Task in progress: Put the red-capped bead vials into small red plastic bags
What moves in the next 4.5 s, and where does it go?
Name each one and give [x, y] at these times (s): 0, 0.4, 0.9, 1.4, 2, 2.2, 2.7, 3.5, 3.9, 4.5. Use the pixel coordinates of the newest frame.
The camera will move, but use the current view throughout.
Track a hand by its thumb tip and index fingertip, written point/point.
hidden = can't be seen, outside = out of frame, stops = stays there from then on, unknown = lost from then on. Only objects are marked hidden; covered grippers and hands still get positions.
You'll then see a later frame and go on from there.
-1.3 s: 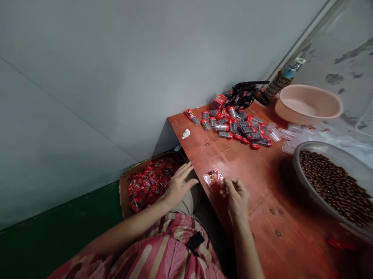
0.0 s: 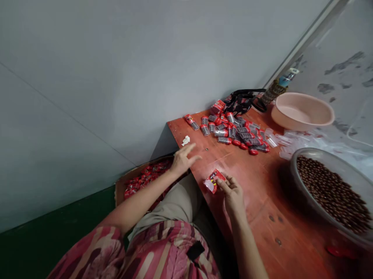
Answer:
small red plastic bag: hidden [207, 184] [197, 175] [195, 167] [206, 169] [211, 169] [214, 170] [216, 185] [214, 170] [214, 172]
red-capped bead vial: hidden hidden hidden [225, 160] [212, 182] [214, 181] [215, 186] [212, 201] [214, 185] [215, 187]
left hand: [199, 156]/[198, 148] [210, 180]/[209, 186] [200, 173]/[198, 178] [197, 165]/[196, 167] [207, 165]/[207, 170] [210, 168]/[211, 171] [217, 177]/[216, 181] [221, 194]/[209, 198] [215, 175]/[218, 181] [218, 178]/[217, 182]
right hand: [219, 179]/[221, 175] [213, 175]/[213, 170] [221, 138]/[223, 137] [224, 162]/[227, 164] [211, 189]/[213, 184] [213, 187]/[214, 184] [218, 186]/[216, 186] [225, 175]/[222, 178] [216, 193]/[217, 189] [216, 194]/[218, 190]

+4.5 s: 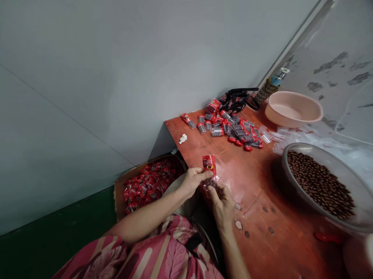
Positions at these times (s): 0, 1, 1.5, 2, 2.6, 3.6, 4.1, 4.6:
small red plastic bag: [209, 167] [208, 168] [210, 171] [213, 169] [207, 171] [206, 174] [171, 165] hidden
red-capped bead vial: [210, 181] [209, 183] [210, 184] [213, 183] [210, 184] [207, 182] [173, 168] hidden
left hand: [212, 172]/[212, 176] [212, 177]/[213, 182] [215, 183]/[217, 185] [214, 177]/[213, 184] [213, 179]/[212, 184] [208, 180]/[209, 186] [176, 174]/[182, 177] [209, 178]/[214, 174]
right hand: [211, 188]/[213, 184] [211, 188]/[211, 187] [211, 191]/[211, 190] [215, 190]/[214, 189] [212, 192]/[212, 190] [208, 191]/[211, 188] [212, 184]/[215, 183] [221, 185]/[220, 185]

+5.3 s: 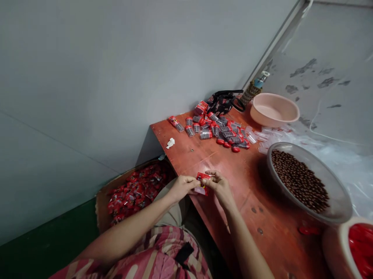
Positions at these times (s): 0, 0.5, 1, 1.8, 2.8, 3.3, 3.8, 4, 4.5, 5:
small red plastic bag: [200, 184] [196, 176] [198, 165] [196, 161] [195, 199] [190, 192] [193, 193] [193, 192] stops
bunch of red-capped bead vials: [233, 137] [229, 134] [227, 146] [223, 167] stops
red-capped bead vial: hidden hidden hidden [241, 133] [214, 185] [200, 215] [204, 213] [204, 211] [205, 212] [206, 214]
left hand: [201, 181]/[201, 188] [194, 174]/[195, 179] [197, 164]/[196, 171] [194, 161]/[194, 161] [199, 198]/[198, 202] [193, 189]/[193, 193] [194, 190]/[196, 194] [194, 188]/[196, 193] stops
right hand: [203, 179]/[206, 173] [231, 130]/[239, 127] unknown

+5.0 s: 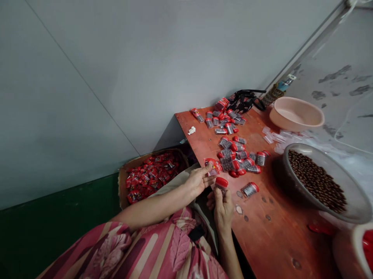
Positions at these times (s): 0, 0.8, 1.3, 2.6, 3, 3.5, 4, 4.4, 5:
small red plastic bag: [210, 167] [218, 172] [219, 172] hidden hidden hidden hidden hidden hidden
left hand: [212, 165]/[211, 168] [222, 175]/[220, 179] [222, 180]/[220, 183] [197, 168]/[197, 167] [215, 169]/[219, 165] [218, 169]/[218, 163] [211, 164]/[208, 170] [210, 163]/[207, 169] [215, 171]/[212, 177]
right hand: [217, 189]/[216, 191] [217, 187]/[215, 191] [216, 187]/[214, 191] [229, 185]/[229, 185] [228, 183]/[227, 184] [223, 166]/[227, 163] [221, 164]/[221, 162] [220, 168]/[221, 165] [222, 172]/[225, 169]

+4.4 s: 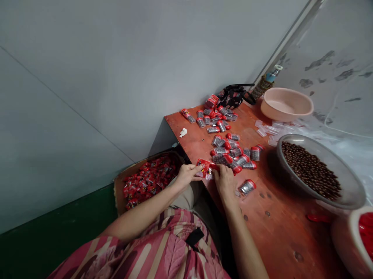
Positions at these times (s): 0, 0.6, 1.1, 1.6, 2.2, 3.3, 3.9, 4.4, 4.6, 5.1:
small red plastic bag: [202, 168] [206, 175] [201, 176] [197, 172] [197, 167] [213, 168] [212, 170] hidden hidden hidden
red-capped bead vial: hidden hidden hidden hidden [221, 173] [212, 181] [210, 181] hidden hidden hidden
left hand: [203, 166]/[202, 172] [209, 174]/[207, 180] [204, 173]/[203, 177] [199, 170]/[199, 176] [197, 163]/[199, 166] [215, 174]/[213, 179] [214, 176]/[213, 180] [185, 170]/[187, 169] [207, 179]/[207, 169] [211, 177]/[214, 172]
right hand: [215, 169]/[216, 166] [217, 173]/[219, 170] [214, 170]/[214, 169] [212, 165]/[212, 161] [219, 174]/[221, 173] [211, 186]/[211, 186] [214, 186]/[216, 182] [222, 180]/[223, 179] [224, 180]/[223, 180] [220, 172]/[223, 167]

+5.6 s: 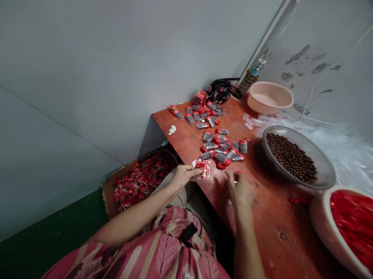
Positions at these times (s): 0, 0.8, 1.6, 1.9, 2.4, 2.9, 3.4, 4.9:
red-capped bead vial: [237, 177] [203, 180] [203, 178] [203, 180] [198, 176] hidden hidden hidden
left hand: [203, 169]/[200, 174] [198, 162]/[198, 163] [207, 172]/[205, 176] [207, 172]/[205, 177] [201, 173]/[201, 177] [182, 167]/[184, 164] [202, 169]/[205, 167] [193, 158]/[193, 162]
right hand: [226, 171]/[229, 175] [202, 185]/[205, 184] [204, 183]/[206, 183] [205, 181]/[206, 182] [202, 182]/[205, 177] [208, 176]/[208, 175] [213, 171]/[213, 169] [236, 166]/[237, 167]

